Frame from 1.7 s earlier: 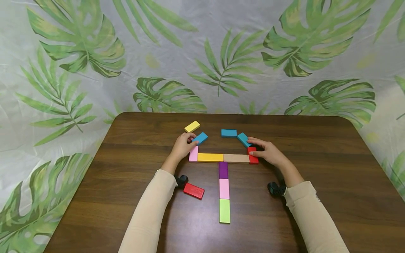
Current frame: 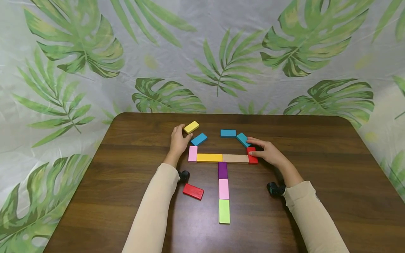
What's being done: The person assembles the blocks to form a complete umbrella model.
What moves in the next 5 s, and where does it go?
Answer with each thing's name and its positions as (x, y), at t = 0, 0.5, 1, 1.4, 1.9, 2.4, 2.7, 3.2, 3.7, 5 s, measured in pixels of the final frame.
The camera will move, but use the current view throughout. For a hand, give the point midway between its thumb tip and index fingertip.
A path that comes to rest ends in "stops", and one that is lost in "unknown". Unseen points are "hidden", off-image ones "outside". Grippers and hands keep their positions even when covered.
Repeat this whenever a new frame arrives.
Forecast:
pale yellow rectangular block: (192, 127) (192, 127) (192, 127) (198, 125) (210, 127) (213, 130) (215, 130) (213, 130) stops
left hand: (191, 129) (191, 129) (191, 129) (197, 126) (208, 128) (211, 130) (213, 131) stops

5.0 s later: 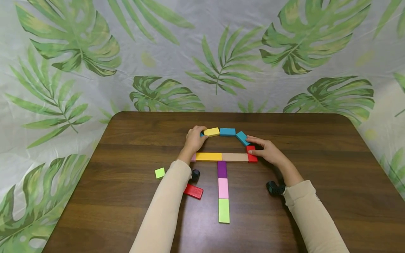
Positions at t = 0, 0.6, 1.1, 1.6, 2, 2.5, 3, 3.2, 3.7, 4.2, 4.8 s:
left hand: (210, 132) (211, 132) (220, 130) (224, 131) (225, 130) (224, 129) (224, 129) (222, 127) (212, 118) (202, 124) (198, 130)

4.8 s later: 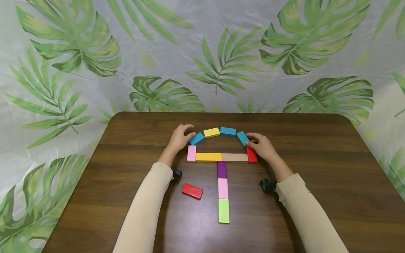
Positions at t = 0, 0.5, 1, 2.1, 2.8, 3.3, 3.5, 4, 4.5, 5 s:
left hand: (197, 130) (199, 134) (201, 135) (197, 126) (182, 141) (182, 165) (185, 171) (191, 186) (195, 189) (197, 187)
right hand: (248, 138) (248, 138) (249, 138) (253, 127) (280, 143) (295, 164) (298, 170) (300, 180) (296, 184) (291, 186)

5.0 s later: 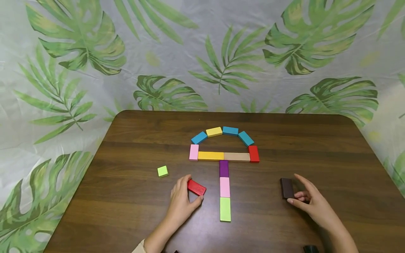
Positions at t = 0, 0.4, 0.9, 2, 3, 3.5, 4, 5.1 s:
red rectangular block: (197, 188) (197, 188) (197, 188) (201, 211) (207, 226) (206, 226) (206, 226) (205, 229)
dark brown rectangular block: (287, 188) (288, 189) (286, 189) (248, 219) (228, 237) (225, 239) (224, 239) (222, 236)
left hand: (199, 185) (200, 186) (200, 186) (206, 210) (211, 225) (210, 220) (208, 219) (208, 223)
right hand: (293, 186) (289, 188) (286, 189) (248, 219) (228, 236) (226, 239) (226, 236) (224, 234)

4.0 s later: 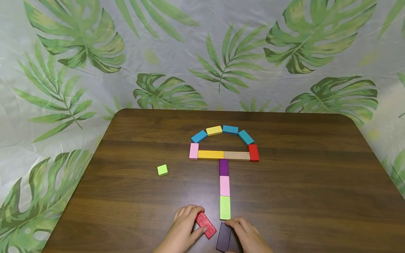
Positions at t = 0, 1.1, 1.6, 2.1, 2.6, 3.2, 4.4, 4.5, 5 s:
left hand: (208, 217) (208, 221) (208, 220) (208, 219) (202, 204) (182, 180) (166, 171) (166, 171) (171, 169)
right hand: (226, 234) (224, 233) (222, 224) stops

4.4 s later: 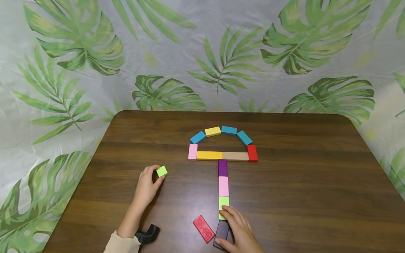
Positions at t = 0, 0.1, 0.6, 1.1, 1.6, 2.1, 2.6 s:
small lime green square block: (161, 171) (161, 171) (166, 169) (179, 173) (194, 187) (198, 198) (197, 205)
left hand: (165, 172) (165, 172) (170, 170) (182, 174) (197, 187) (201, 197) (201, 203)

